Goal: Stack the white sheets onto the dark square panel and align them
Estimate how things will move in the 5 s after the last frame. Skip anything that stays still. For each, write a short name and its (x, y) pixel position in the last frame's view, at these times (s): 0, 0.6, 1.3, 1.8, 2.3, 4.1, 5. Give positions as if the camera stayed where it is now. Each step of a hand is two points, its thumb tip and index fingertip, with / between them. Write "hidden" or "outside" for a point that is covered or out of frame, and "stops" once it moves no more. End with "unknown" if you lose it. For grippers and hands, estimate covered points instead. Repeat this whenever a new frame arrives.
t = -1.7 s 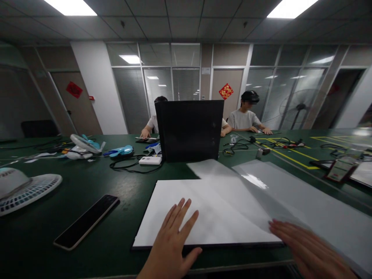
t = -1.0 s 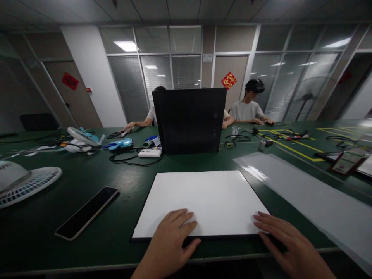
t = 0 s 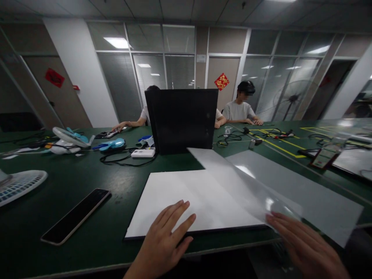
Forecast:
dark rectangular panel: (195, 200) (195, 200) (195, 200) (195, 200) (195, 200) hidden (283, 226)
opaque white sheet: (194, 199) (194, 199) (194, 199) (194, 199) (194, 199) hidden (284, 223)
translucent film sheet: (241, 186) (192, 198) (192, 198) hidden hidden hidden hidden
translucent film sheet: (291, 188) (291, 188) (232, 192) (187, 195) (190, 199) hidden (289, 223)
left hand: (186, 231)/(195, 216) (187, 234)/(192, 227) (188, 235)/(191, 225) (185, 231)/(193, 226) (187, 234)/(193, 222) unknown
right hand: (276, 237)/(261, 222) (251, 225)/(241, 209) unknown

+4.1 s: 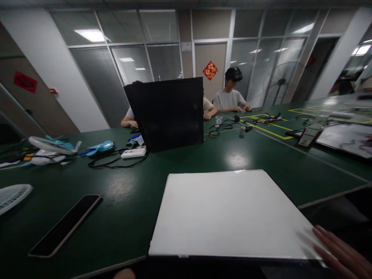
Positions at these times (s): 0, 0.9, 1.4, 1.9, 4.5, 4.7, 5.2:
dark rectangular panel: hidden (265, 207) (273, 188) (277, 185) (173, 197) stops
opaque white sheet: hidden (268, 204) (280, 179) (280, 176) (290, 172) (278, 172) (278, 172)
translucent film sheet: hidden (267, 204) (281, 179) (282, 176) (284, 175) (234, 173) (182, 195)

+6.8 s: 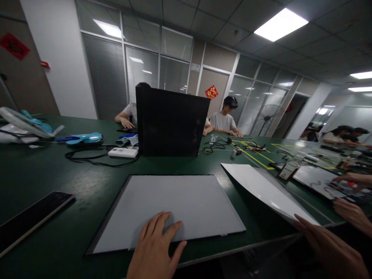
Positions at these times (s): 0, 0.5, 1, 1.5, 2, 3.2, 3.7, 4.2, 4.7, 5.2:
opaque white sheet: hidden hidden (266, 195) (266, 195) (266, 195) (266, 195) (240, 194) (218, 193) (172, 203) (170, 206)
translucent film sheet: hidden hidden (269, 192) (168, 209) (171, 208) (169, 208) (169, 208) (169, 208) (169, 208) hidden
left hand: (179, 240)/(180, 224) (180, 241)/(179, 223) (178, 239)/(178, 216) (180, 244)/(182, 227) (187, 252)/(186, 231) (181, 252)/(186, 231) (182, 253)/(186, 232) (177, 250)/(178, 225) (184, 250)/(184, 233) (181, 251)/(185, 232)

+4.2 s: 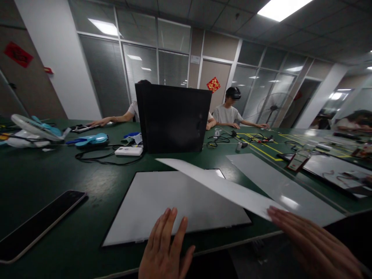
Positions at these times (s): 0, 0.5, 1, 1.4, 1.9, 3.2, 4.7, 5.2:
dark rectangular panel: (176, 203) (176, 203) (176, 203) (176, 203) (176, 203) (176, 203) (202, 198) (268, 201)
opaque white sheet: (224, 186) (179, 197) (177, 200) (179, 200) (179, 200) (179, 200) (203, 196) (268, 199)
translucent film sheet: (273, 184) (273, 184) (273, 184) (273, 184) (257, 187) (180, 199) (203, 196) (268, 199)
left hand: (186, 241)/(186, 218) (193, 242)/(191, 225) (190, 242)/(193, 224) (190, 243)/(193, 226) (188, 241)/(195, 218) (188, 240)/(190, 216) (147, 215)/(142, 201) (234, 179)/(232, 178)
right hand: (289, 241)/(274, 222) (240, 231)/(229, 227) (239, 231)/(229, 221) (283, 231)/(284, 208) (289, 232)/(279, 214) (241, 226)/(232, 213) unknown

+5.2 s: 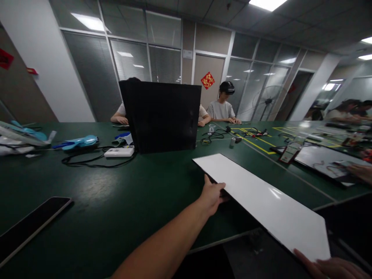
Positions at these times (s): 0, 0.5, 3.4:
dark rectangular panel: (256, 198) (268, 197) (158, 208)
opaque white sheet: (257, 195) (274, 193) (266, 184)
translucent film sheet: (257, 195) (274, 193) (262, 190)
left hand: (224, 177)/(223, 175) (241, 170)/(236, 169) (167, 264)/(172, 237)

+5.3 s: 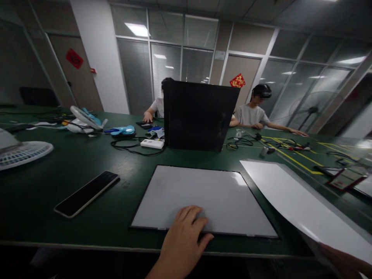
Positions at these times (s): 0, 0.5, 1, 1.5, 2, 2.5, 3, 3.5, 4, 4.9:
opaque white sheet: hidden hidden (246, 186) (209, 192) (196, 199) (202, 198) stops
left hand: (209, 236)/(209, 221) (208, 235)/(210, 215) (204, 230)/(207, 209) (215, 242)/(215, 219) (213, 241)/(213, 217) (218, 248)/(214, 216) (217, 247)/(214, 219) (209, 240)/(214, 221) (155, 231)/(155, 213) (153, 228)/(151, 212)

